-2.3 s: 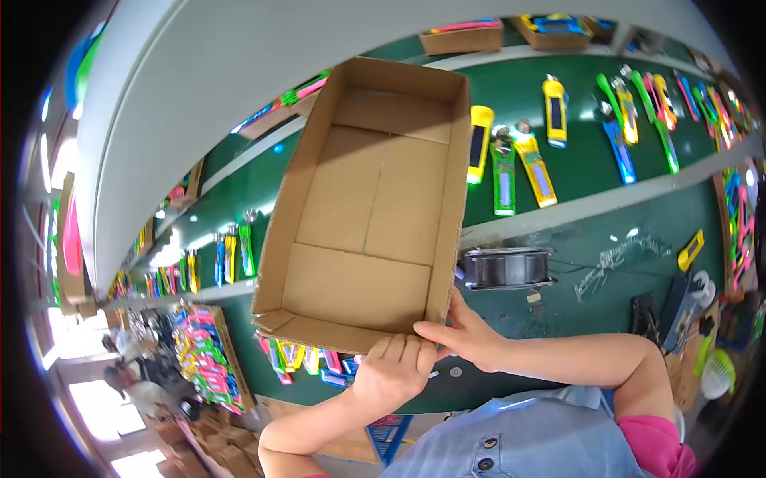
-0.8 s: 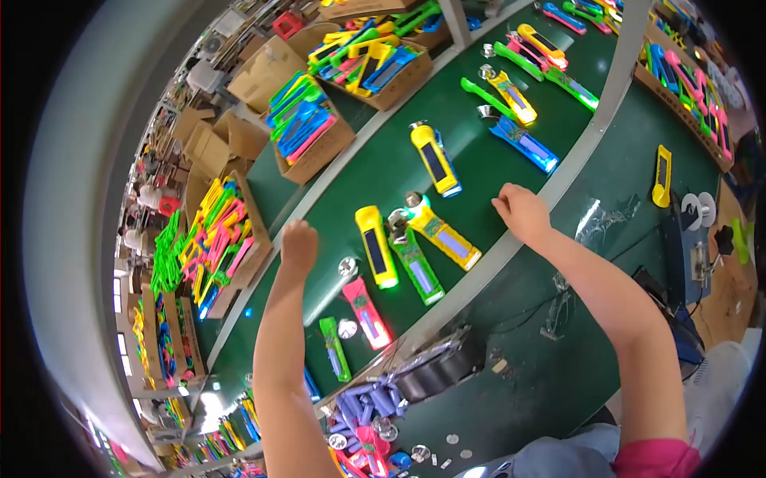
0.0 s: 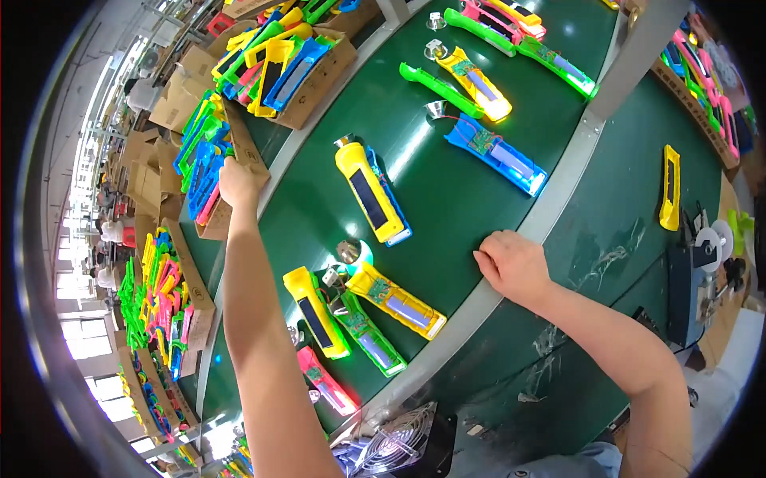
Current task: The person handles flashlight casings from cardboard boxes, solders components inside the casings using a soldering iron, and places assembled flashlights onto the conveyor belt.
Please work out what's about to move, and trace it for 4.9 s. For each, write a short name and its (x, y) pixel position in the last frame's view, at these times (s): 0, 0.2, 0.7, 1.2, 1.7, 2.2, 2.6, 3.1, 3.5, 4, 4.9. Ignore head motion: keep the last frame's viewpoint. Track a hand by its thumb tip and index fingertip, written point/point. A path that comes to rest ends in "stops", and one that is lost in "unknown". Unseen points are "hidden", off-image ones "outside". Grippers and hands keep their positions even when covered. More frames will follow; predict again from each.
cardboard box of colored casings: (223, 165) (216, 178) (204, 289) (218, 343) (282, 356) (565, 299) (553, 291) (554, 284) (542, 308) (479, 407) (479, 407)
cardboard box heaped with colored casings: (177, 299) (177, 299) (177, 299) (177, 299) (177, 299) (177, 299) hidden hidden hidden (237, 404) (245, 387)
left hand: (249, 166)/(237, 168) (237, 203)/(223, 204) (236, 362)/(227, 364) (296, 417)/(287, 422) outside (227, 378)/(212, 369) (213, 341)/(193, 330) (202, 320)/(200, 315) (211, 334)/(211, 335) (246, 379)/(241, 374) (209, 378)/(203, 362)
right hand: (480, 254)/(490, 254) (481, 256)/(491, 257) (261, 320)/(285, 293) (264, 363)/(277, 317) (403, 433)/(405, 324) (593, 372)/(596, 334) (578, 362)/(582, 333) (576, 364)/(580, 339) (567, 390)/(579, 383) (280, 419)/(309, 369) (297, 397)/(300, 365)

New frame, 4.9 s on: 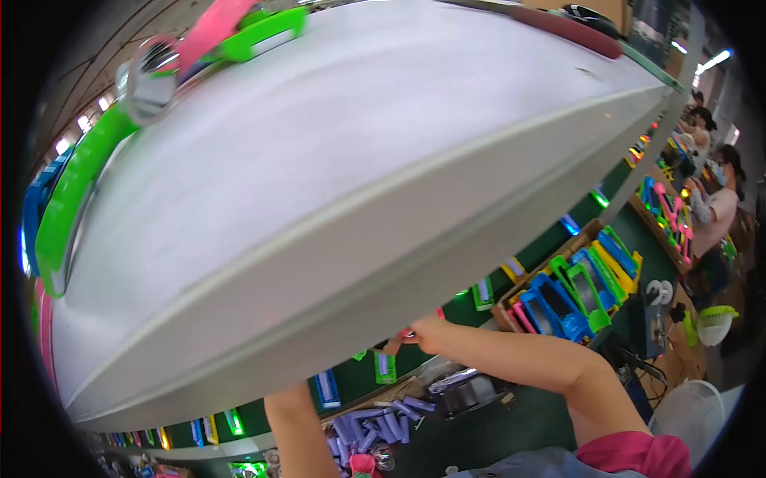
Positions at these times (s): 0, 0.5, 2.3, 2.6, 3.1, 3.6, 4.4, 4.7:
cardboard box heaped with colored casings: (396, 274) (440, 251) (585, 277) stops
soldering iron: hidden hidden hidden hidden (643, 357) (648, 358) (646, 326) outside
pink flashlight body with battery: (444, 312) (444, 312) (444, 312) (444, 312) (431, 306) (361, 409) outside outside
yellow casing with solar panel: hidden hidden (610, 307) (610, 307) (610, 307) (610, 307) (606, 323) (549, 442)
left hand: (265, 286)/(268, 270) (314, 296)/(333, 289) (562, 464)/(561, 454) (440, 331)/(429, 338) (431, 316)/(410, 295) (336, 418)/(335, 397) outside outside
right hand: (391, 322)/(397, 302) (544, 283)/(526, 268) (677, 210)/(673, 199) (642, 349)/(639, 346) (638, 344)/(636, 339) (641, 347)/(640, 342) (633, 319)/(643, 314) (590, 447)/(589, 430)

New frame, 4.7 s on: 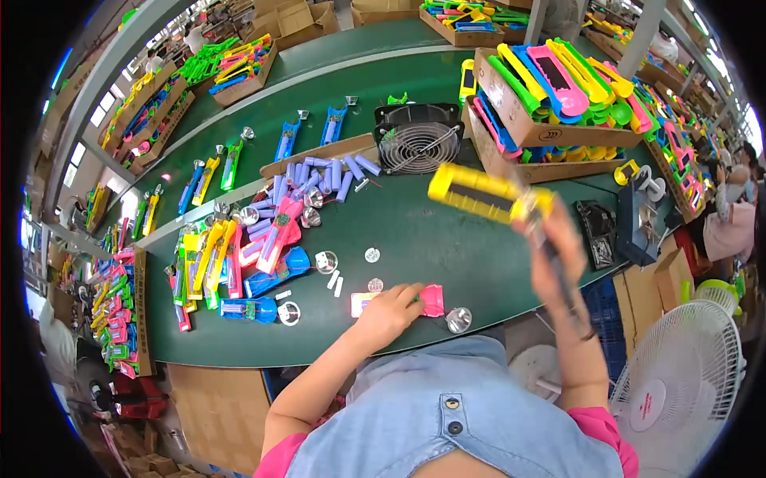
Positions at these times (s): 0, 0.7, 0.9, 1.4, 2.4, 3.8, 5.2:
soldering iron: (553, 263) (488, 296) (480, 275) (475, 270) (473, 271) (471, 283) (475, 285)
yellow casing with solar panel: (488, 196) (429, 279) (428, 284) (427, 286) (424, 287) (418, 288) (406, 279)
left hand: (411, 315)/(417, 303) (381, 285)/(383, 279) (390, 285)/(391, 282) (392, 286)/(392, 285) (389, 283)/(389, 284) (380, 288)/(379, 288) (412, 285)/(413, 284)
right hand: (545, 228)/(542, 197) (469, 300)/(470, 279) (466, 283)/(465, 269) (455, 277)/(454, 271) (456, 278)/(453, 271) (458, 299)/(466, 263) (462, 292)/(462, 267)

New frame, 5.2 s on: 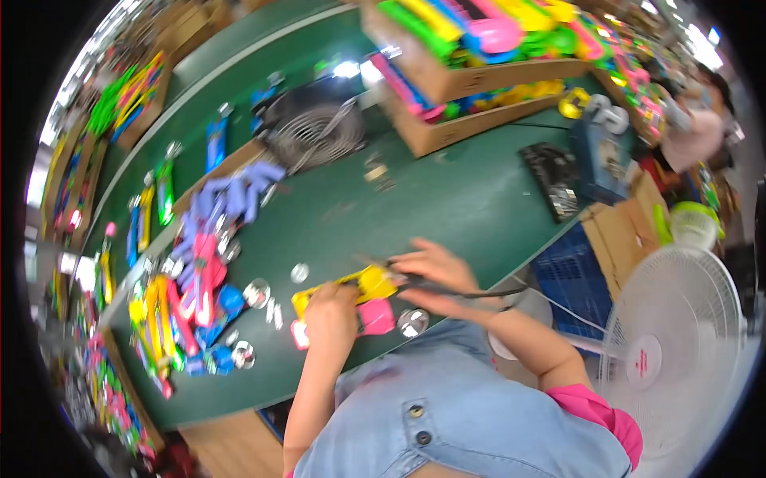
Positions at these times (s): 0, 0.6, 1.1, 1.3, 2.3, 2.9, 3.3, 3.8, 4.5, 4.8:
soldering iron: (419, 284) (433, 256) (430, 256) (443, 263) (394, 296) (471, 262) (504, 249) (502, 266) (499, 258) (497, 258)
pink flashlight body with battery: (359, 321) (359, 321) (359, 321) (359, 321) (359, 321) (351, 304) (235, 129) (268, 56) (269, 64) (269, 64)
yellow casing with solar panel: (345, 290) (347, 289) (350, 289) (348, 289) (346, 291) (343, 290) (227, 109) (274, 50) stops
green flashlight body with battery: (332, 65) (332, 65) (332, 65) (332, 65) (332, 65) (332, 65) (332, 65) (332, 65) (327, 59) (289, 67)
blue flashlight body with battery: (262, 105) (262, 105) (262, 105) (262, 105) (262, 105) (262, 105) (262, 105) (262, 105) (262, 105) (281, 58)
left hand: (352, 296)/(353, 294) (350, 295)/(352, 295) (349, 293)/(351, 294) (350, 294)/(350, 295) (349, 338)/(337, 293) (332, 314)/(310, 300) (222, 163)/(188, 145) (283, 71)/(266, 70) (347, 100)/(346, 82) (304, 118)/(305, 87)
right hand: (407, 293)/(398, 270) (419, 265)/(417, 256) (416, 265)/(414, 260) (426, 274)/(423, 264) (388, 331)/(384, 274) (450, 272)/(460, 241) (494, 239)/(494, 225) (493, 260)/(492, 252) (493, 262)/(494, 251) (490, 263)/(487, 250)

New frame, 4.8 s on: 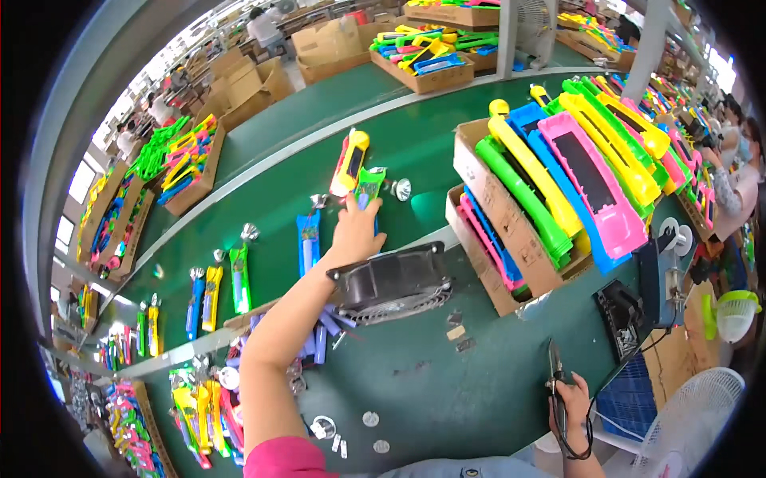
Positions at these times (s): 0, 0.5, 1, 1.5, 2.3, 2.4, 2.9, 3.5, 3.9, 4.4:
soldering iron: (558, 394) (571, 385) (563, 388) (550, 394) (555, 401) (556, 400) (555, 402) (562, 396) (577, 364) (584, 371)
pink flashlight body with battery: (339, 167) (339, 167) (339, 167) (349, 161) (346, 162) (357, 166) (366, 160) (385, 158) stops
yellow casing with solar panel: (352, 163) (352, 163) (352, 163) (360, 159) (356, 150) (364, 150) (356, 140) (372, 151) stops
green flashlight body with battery: (366, 191) (177, 261) (171, 397) hidden hidden hidden hidden hidden (177, 415) (177, 415)
blue flashlight body with battery: (369, 220) (190, 293) (183, 425) hidden hidden hidden hidden hidden hidden hidden
blue flashlight body with battery: (309, 241) (309, 241) (309, 241) (309, 241) (309, 241) (309, 241) (309, 241) (339, 214) (267, 240) (187, 280)
green flashlight body with battery: (241, 278) (241, 278) (241, 278) (241, 278) (241, 278) (241, 278) (241, 278) (241, 278) (273, 263) (201, 287)
left hand: (377, 238)/(378, 202) (211, 302)/(200, 258) (177, 408)/(173, 398) (362, 173)/(336, 167) (332, 163)/(327, 150) (362, 160)/(358, 141) (357, 151)/(345, 141) (346, 238)/(315, 207) (289, 256)/(265, 243) (207, 297)/(186, 267)
right hand: (550, 397)/(550, 387) (567, 379)/(570, 365) (558, 380)/(559, 366) (545, 401)/(545, 391) (546, 405)/(550, 398) (547, 406)/(554, 397) (547, 407)/(553, 398) (556, 396)/(556, 386) (565, 374)/(568, 363) (582, 369)/(585, 351)

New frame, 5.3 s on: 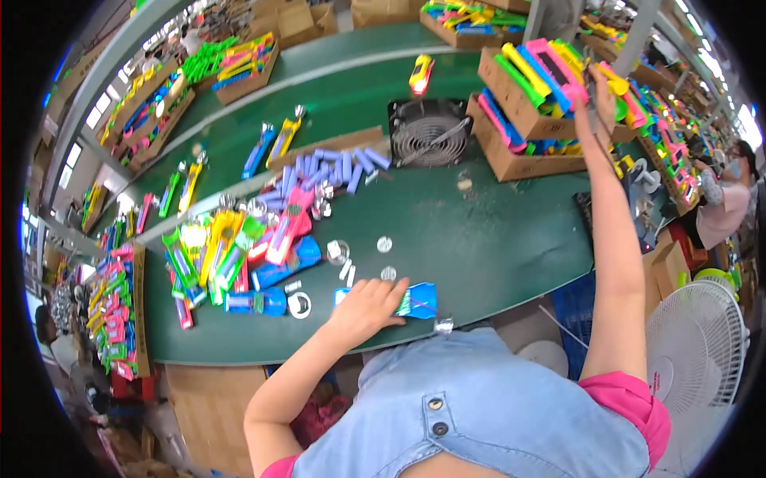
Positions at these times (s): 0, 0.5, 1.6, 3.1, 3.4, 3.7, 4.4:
soldering iron: (595, 108) (627, 141) (471, 274) (474, 274) (473, 272) (470, 273) (508, 277)
pink casing with solar panel: (557, 72) (571, 86) (425, 285) (431, 284) (424, 286) (423, 286) (440, 284)
left hand: (397, 329)/(403, 283) (410, 316)/(420, 304) (391, 284)/(392, 284) (393, 284)/(393, 284) (394, 285)/(394, 284) (395, 285)/(395, 284) (400, 287)/(400, 288)
right hand: (582, 93)/(590, 68) (612, 114)/(614, 98) (467, 274)/(463, 269) (468, 275)/(464, 268) (460, 274)/(456, 272) (457, 276)/(451, 272) (490, 286)/(498, 261)

